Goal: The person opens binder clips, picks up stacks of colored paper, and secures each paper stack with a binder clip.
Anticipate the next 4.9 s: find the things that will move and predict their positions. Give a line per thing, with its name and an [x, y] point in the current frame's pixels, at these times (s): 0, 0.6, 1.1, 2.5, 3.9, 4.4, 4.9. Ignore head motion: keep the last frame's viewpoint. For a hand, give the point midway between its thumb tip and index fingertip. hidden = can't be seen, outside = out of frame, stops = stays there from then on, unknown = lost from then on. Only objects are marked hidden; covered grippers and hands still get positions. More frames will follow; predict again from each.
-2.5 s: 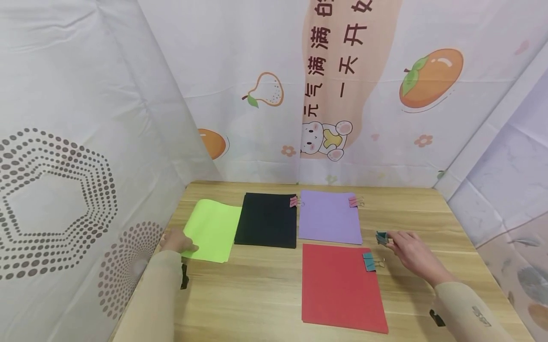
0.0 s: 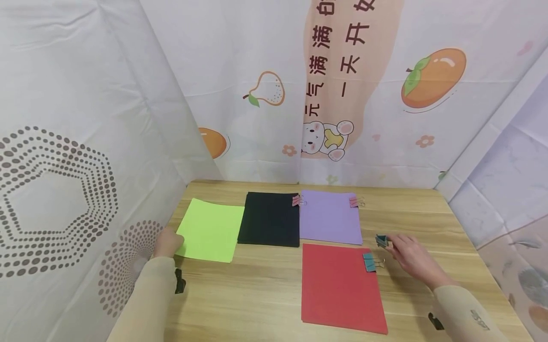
lime green paper stack: [210, 231] [209, 225] [205, 221] [241, 214] [279, 229] [285, 233] [287, 234]
teal binder clip: [382, 240] [380, 239] [380, 239] [366, 232] [349, 223] [343, 221] [339, 221]
left hand: [171, 246] [173, 235] [166, 235] [208, 227] [242, 236] [247, 238] [249, 239]
right hand: [388, 246] [387, 245] [386, 245] [372, 239] [354, 230] [347, 229] [344, 229]

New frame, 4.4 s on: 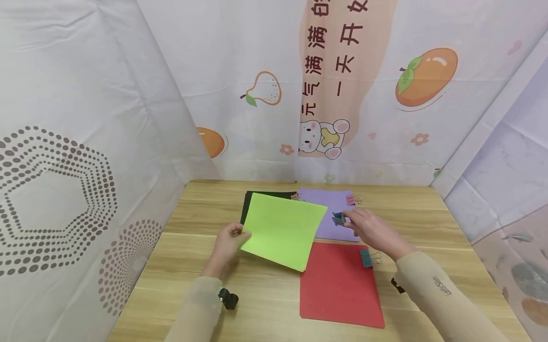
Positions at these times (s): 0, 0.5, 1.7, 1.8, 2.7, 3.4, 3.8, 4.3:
teal binder clip: [339, 219] [336, 218] [331, 218] [331, 219] [327, 218] stops
right hand: [344, 226] [340, 226] [335, 222] stops

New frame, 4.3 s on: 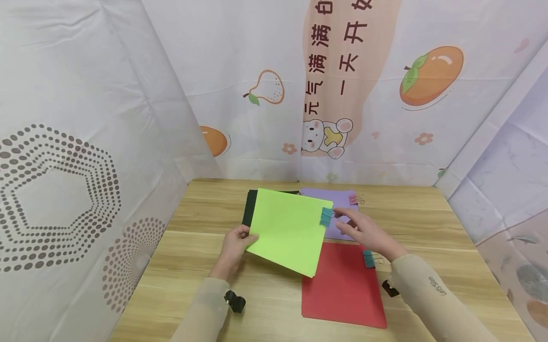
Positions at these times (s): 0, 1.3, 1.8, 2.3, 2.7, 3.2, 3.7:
lime green paper stack: [289, 231] [260, 220] [248, 217] [236, 217] [224, 216] [211, 217] [206, 215]
teal binder clip: [327, 217] [294, 202] [280, 201] [268, 202] [256, 200] [242, 204] [235, 201]
left hand: [253, 239] [229, 234] [216, 233] [204, 234] [191, 233] [176, 232] [169, 230]
right hand: [334, 221] [362, 232] [369, 237] [373, 242] [378, 244] [382, 246] [385, 248]

